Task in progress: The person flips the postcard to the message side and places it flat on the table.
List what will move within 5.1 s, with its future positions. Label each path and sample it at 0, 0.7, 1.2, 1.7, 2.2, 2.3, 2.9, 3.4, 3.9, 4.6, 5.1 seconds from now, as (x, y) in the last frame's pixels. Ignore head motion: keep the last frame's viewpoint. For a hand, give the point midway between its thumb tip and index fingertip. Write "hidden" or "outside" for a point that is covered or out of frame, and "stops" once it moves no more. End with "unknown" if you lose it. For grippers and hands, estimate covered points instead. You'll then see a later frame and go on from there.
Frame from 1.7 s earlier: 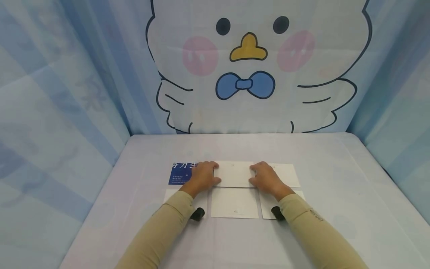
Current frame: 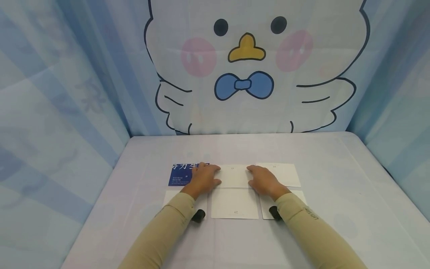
blue postcard with white Chinese lettering and white back: (188, 175) (188, 175) (188, 175) (188, 175) (188, 175) (188, 175) (185, 173) (184, 171) (184, 166) stops
left hand: (222, 174) (221, 175) (221, 174) (221, 174) (204, 170) (197, 171) (178, 175) (177, 174) (172, 170) (167, 161) (169, 162)
right hand: (250, 174) (250, 175) (250, 174) (251, 174) (234, 169) (228, 169) (205, 175) (204, 175) (205, 167) (209, 157) (208, 162)

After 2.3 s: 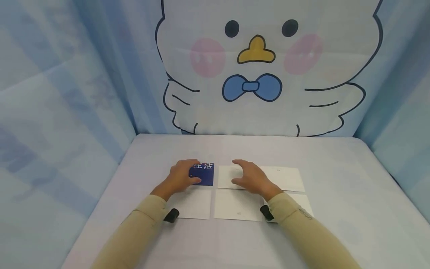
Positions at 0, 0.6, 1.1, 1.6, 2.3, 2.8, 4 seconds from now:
left hand: (202, 171) (183, 174) (182, 173) (177, 169) (173, 160) (175, 161) (180, 174)
right hand: (234, 170) (209, 175) (209, 175) (210, 167) (214, 158) (213, 162) (212, 174)

